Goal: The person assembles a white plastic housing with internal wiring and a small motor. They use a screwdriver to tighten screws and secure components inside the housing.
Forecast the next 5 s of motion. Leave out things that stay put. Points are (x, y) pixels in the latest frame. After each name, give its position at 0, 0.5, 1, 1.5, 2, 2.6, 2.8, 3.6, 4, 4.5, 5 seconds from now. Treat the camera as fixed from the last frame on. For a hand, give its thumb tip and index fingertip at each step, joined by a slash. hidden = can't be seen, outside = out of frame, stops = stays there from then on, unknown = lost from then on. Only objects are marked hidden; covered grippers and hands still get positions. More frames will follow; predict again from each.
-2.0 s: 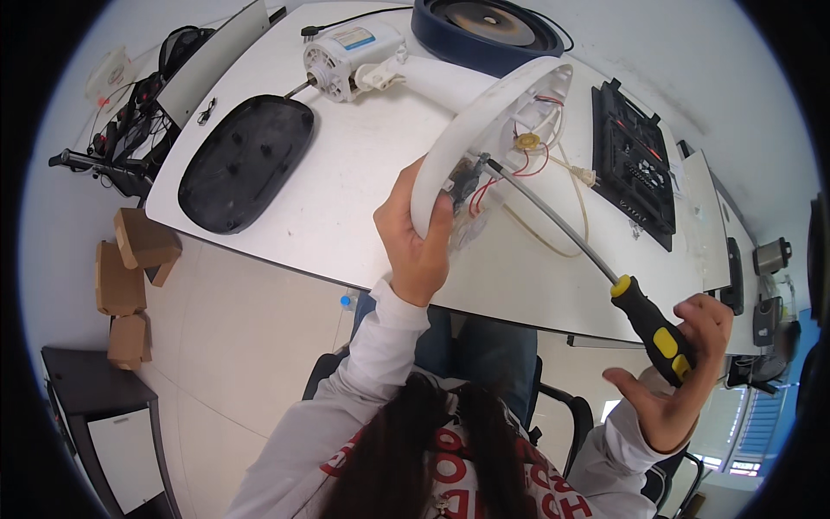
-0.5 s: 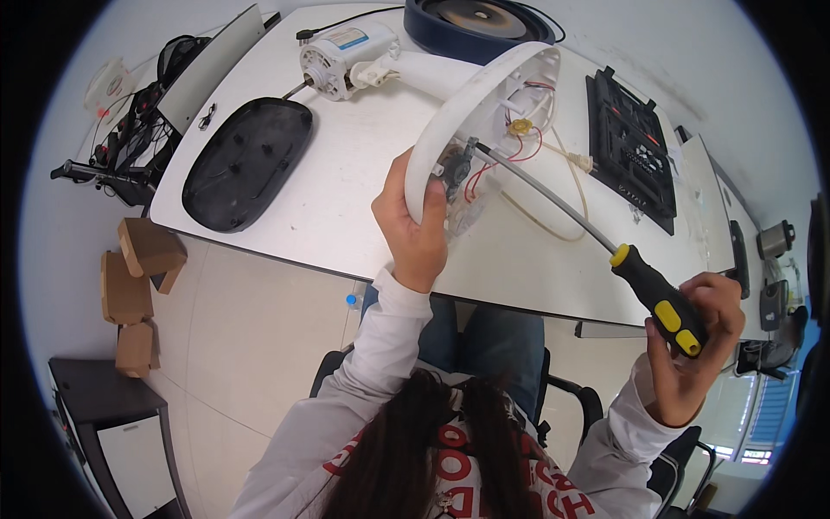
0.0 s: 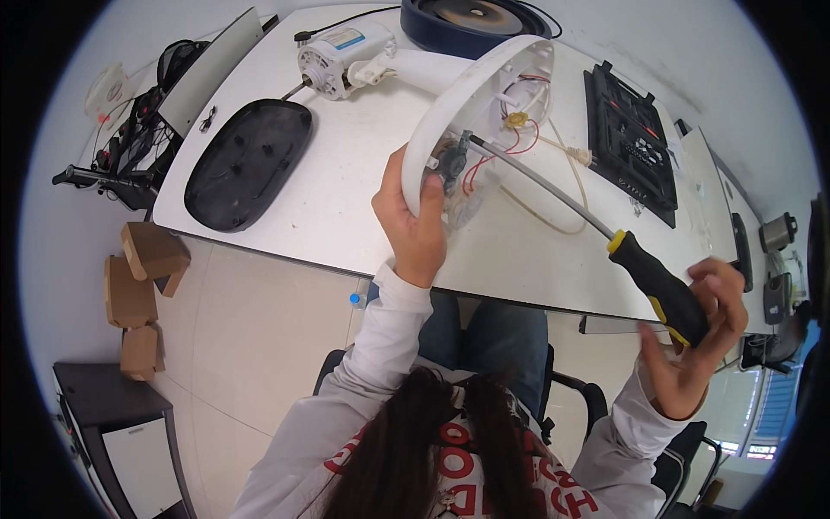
black and yellow screwdriver: (616, 240) (617, 244) (607, 241) (608, 237) (600, 243) (589, 287) (585, 280) (582, 272) (580, 275) (580, 274) (572, 276)
right hand: (648, 316)/(705, 277) (647, 321)/(710, 277) (643, 305)/(673, 255) (642, 300)/(665, 265) (623, 308)/(652, 266) (623, 332)/(647, 295) (616, 328)/(640, 290) (619, 324)/(640, 284) (614, 324)/(635, 286) (614, 324)/(634, 286) (598, 329)/(625, 289)

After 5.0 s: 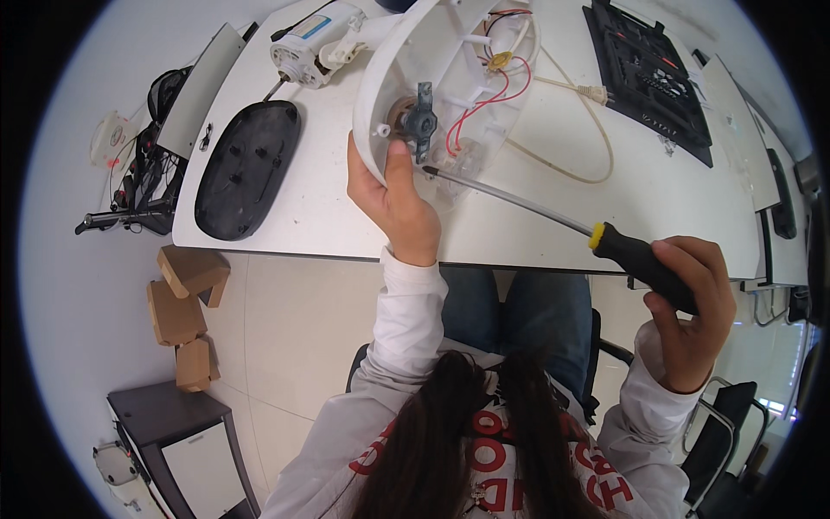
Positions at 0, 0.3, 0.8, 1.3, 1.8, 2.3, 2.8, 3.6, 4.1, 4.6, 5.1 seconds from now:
black and yellow screwdriver: (595, 235) (608, 232) (607, 234) (567, 272) (599, 257) (600, 257) (595, 255) (598, 253) (587, 262) (581, 262) (576, 268)
right hand: (634, 297)/(661, 247) (645, 296)/(672, 247) (639, 302)/(670, 253) (610, 331)/(624, 311) (626, 326)/(653, 298) (627, 327)/(656, 296) (624, 323)/(652, 291) (627, 339)/(673, 288) (637, 344)/(663, 332) (647, 318)/(639, 331) (602, 339)/(633, 280)

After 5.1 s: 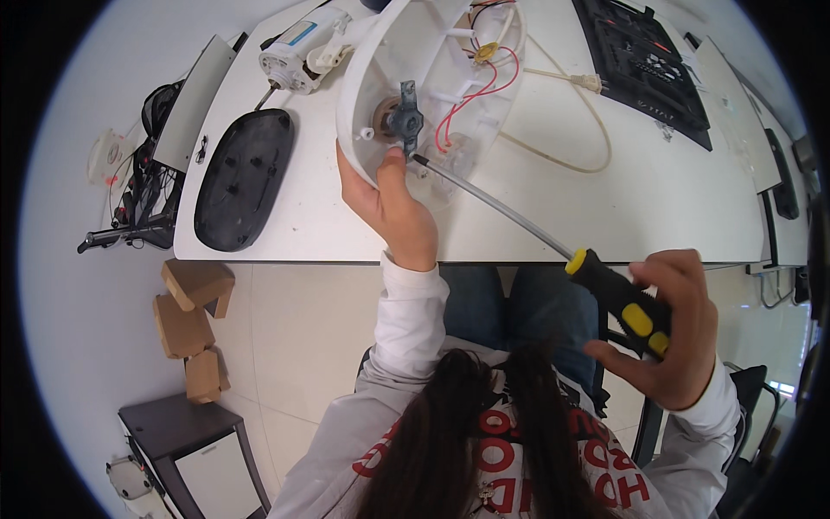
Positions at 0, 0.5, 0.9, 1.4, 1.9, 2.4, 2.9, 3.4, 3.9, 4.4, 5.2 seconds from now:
black and yellow screwdriver: (576, 261) (588, 237) (600, 228) (629, 212) (609, 232) (606, 228) (609, 225) (608, 233) (608, 241) (602, 247) (593, 267)
white plastic fan housing with motor: (425, 64) (427, 64) (427, 70) (416, 76) (412, 77) (410, 80) (407, 80) (415, 75) (414, 75) (415, 76) (420, 70)
left hand: (393, 151)/(369, 110) (394, 153)/(367, 113) (408, 174)/(373, 113) (412, 179)/(379, 104) (413, 177)/(377, 103) (409, 175)/(375, 106) (410, 171)/(378, 105) (415, 170)/(376, 99) (415, 167)/(377, 97) stops
right hand: (607, 332)/(636, 271) (628, 291)/(642, 233) (657, 284)/(659, 237) (676, 279)/(700, 237) (644, 311)/(679, 233) (662, 282)/(658, 229) (686, 237)/(641, 239) (682, 259)/(638, 259) (641, 307)/(665, 257) (631, 340)/(625, 278) (635, 285)/(592, 318)

